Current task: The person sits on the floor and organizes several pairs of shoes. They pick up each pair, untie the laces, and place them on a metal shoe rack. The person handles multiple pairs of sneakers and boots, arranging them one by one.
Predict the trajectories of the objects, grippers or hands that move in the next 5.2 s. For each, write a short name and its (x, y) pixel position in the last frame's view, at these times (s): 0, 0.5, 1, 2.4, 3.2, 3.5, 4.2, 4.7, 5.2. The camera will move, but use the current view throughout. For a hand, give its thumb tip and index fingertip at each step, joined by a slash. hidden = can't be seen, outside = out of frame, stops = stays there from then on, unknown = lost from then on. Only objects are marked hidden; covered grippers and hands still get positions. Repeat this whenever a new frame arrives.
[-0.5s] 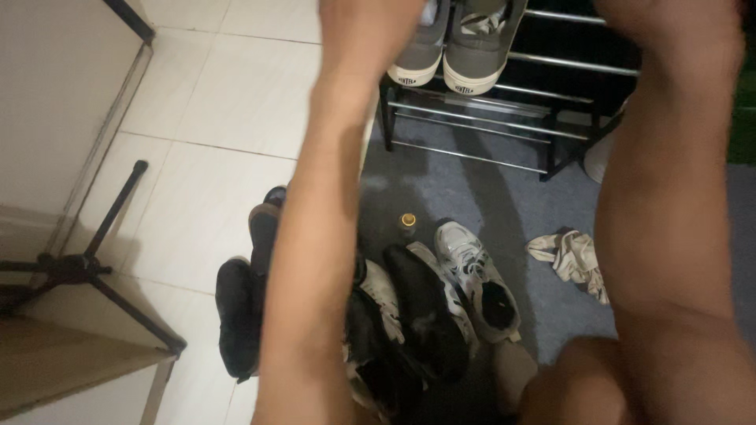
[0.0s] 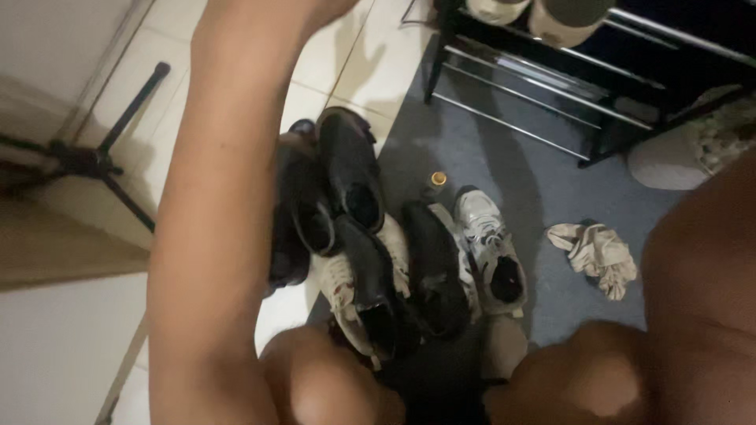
black sneaker with brown sole: (304, 195) (304, 195) (304, 195) (258, 205) (240, 249) stops

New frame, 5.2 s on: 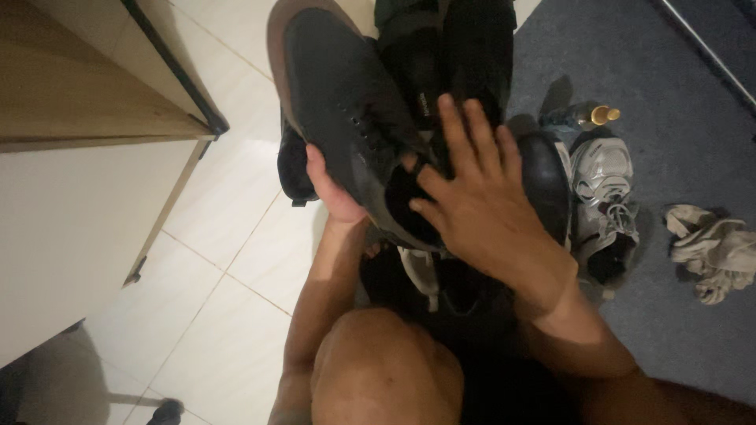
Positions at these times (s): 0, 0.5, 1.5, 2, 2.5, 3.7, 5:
black sneaker with brown sole: (348, 116) (360, 119) (364, 117) (354, 118) (354, 117) (362, 120) (371, 119)
left hand: (307, 147)/(358, 100) (314, 143)/(367, 103) (322, 142)/(365, 110) (312, 140)/(353, 104) (316, 143)/(359, 108) (321, 142)/(365, 109) (324, 142)/(372, 107)
right hand: (412, 202)/(416, 171) (410, 200)/(416, 176) (421, 162)/(416, 145) (420, 187)/(414, 178) (418, 206)/(406, 176) (415, 211)/(408, 197) (416, 210)/(404, 192)

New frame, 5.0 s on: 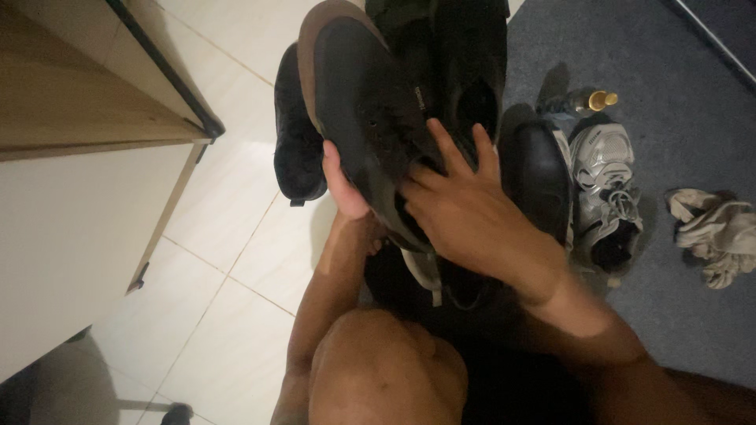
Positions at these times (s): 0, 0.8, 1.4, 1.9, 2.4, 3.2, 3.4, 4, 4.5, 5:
black sneaker with brown sole: (366, 118) (373, 110) (536, 63) outside (736, 176) (729, 66) (745, 47) (706, 24) (684, 35) (662, 41)
small spray bottle with gold cap: (579, 104) (579, 104) (579, 104) (579, 104) (579, 104) (579, 104) (579, 104) (579, 104) (615, 19) (631, 27)
left hand: (321, 142)/(369, 105) (319, 137)/(376, 100) (395, 92)/(486, 40) (596, 108)/(607, 135) (667, 136)/(597, 168) (685, 123)/(620, 79) (708, 87)/(651, 67) outside (567, 59)/(566, 4) (591, 64)/(587, 20)
right hand: (413, 208)/(401, 190) (445, 197)/(485, 181) (584, 192)/(615, 174) outside (752, 208)/(734, 223) (698, 115)/(683, 133) (715, 91)/(697, 111) (728, 25)/(712, 27) (738, 23)/(716, 38) (710, 25)/(696, 42)

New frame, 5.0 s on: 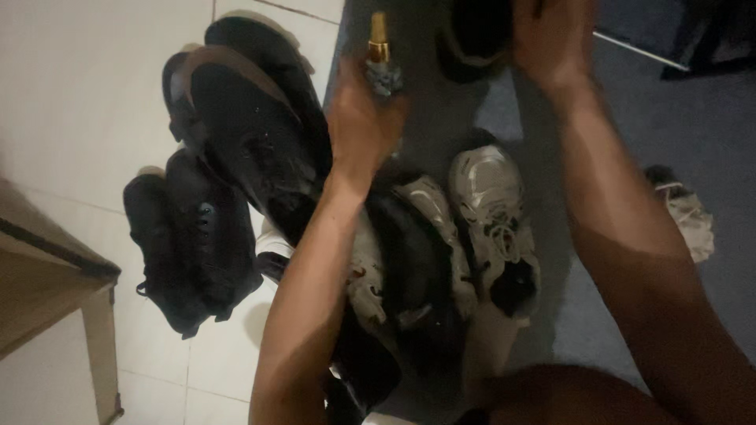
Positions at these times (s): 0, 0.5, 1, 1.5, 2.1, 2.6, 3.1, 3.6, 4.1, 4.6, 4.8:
black sneaker with brown sole: (476, 33) (456, 31) outside stops
small spray bottle with gold cap: (382, 77) (389, 93) (463, 125) (617, 161) outside outside outside outside outside outside outside
left hand: (399, 98)/(367, 59) (408, 112)/(376, 71) (483, 157)/(456, 99) (632, 206)/(643, 124) outside outside (733, 271)/outside (731, 267)/outside (730, 269)/outside (735, 244)/outside (706, 219)/outside
right hand: outside/(528, 7) outside (479, 176)/(481, 126) (599, 214)/(623, 172) (718, 264)/outside outside outside (755, 271)/outside (754, 265)/outside (712, 304)/(725, 318) (715, 291)/(725, 299)

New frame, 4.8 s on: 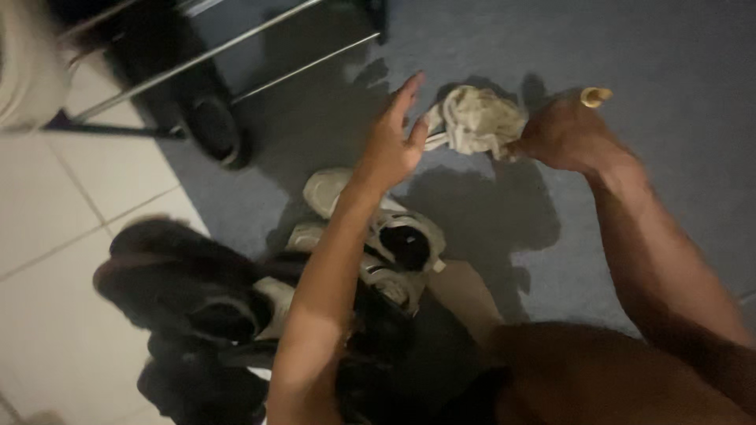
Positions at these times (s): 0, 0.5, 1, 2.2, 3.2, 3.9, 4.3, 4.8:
black sneaker with brown sole: (189, 89) (189, 89) (189, 89) (198, 134) (200, 141) (196, 138) (203, 145) (203, 145)
left hand: (425, 122)/(419, 72) (252, 141)/(231, 111) (184, 160)/(167, 152) (163, 164)/(171, 156) (164, 174)/(162, 162) (167, 174)/(164, 167) (139, 233)/(113, 217) (81, 424)/(53, 407)
right hand: (509, 152)/(529, 149) (375, 140)/(392, 129) (240, 140)/(259, 127) (202, 119)/(199, 110) (184, 117)/(195, 120) (177, 140)/(178, 120) (181, 154)/(178, 129) (148, 256)/(135, 231)

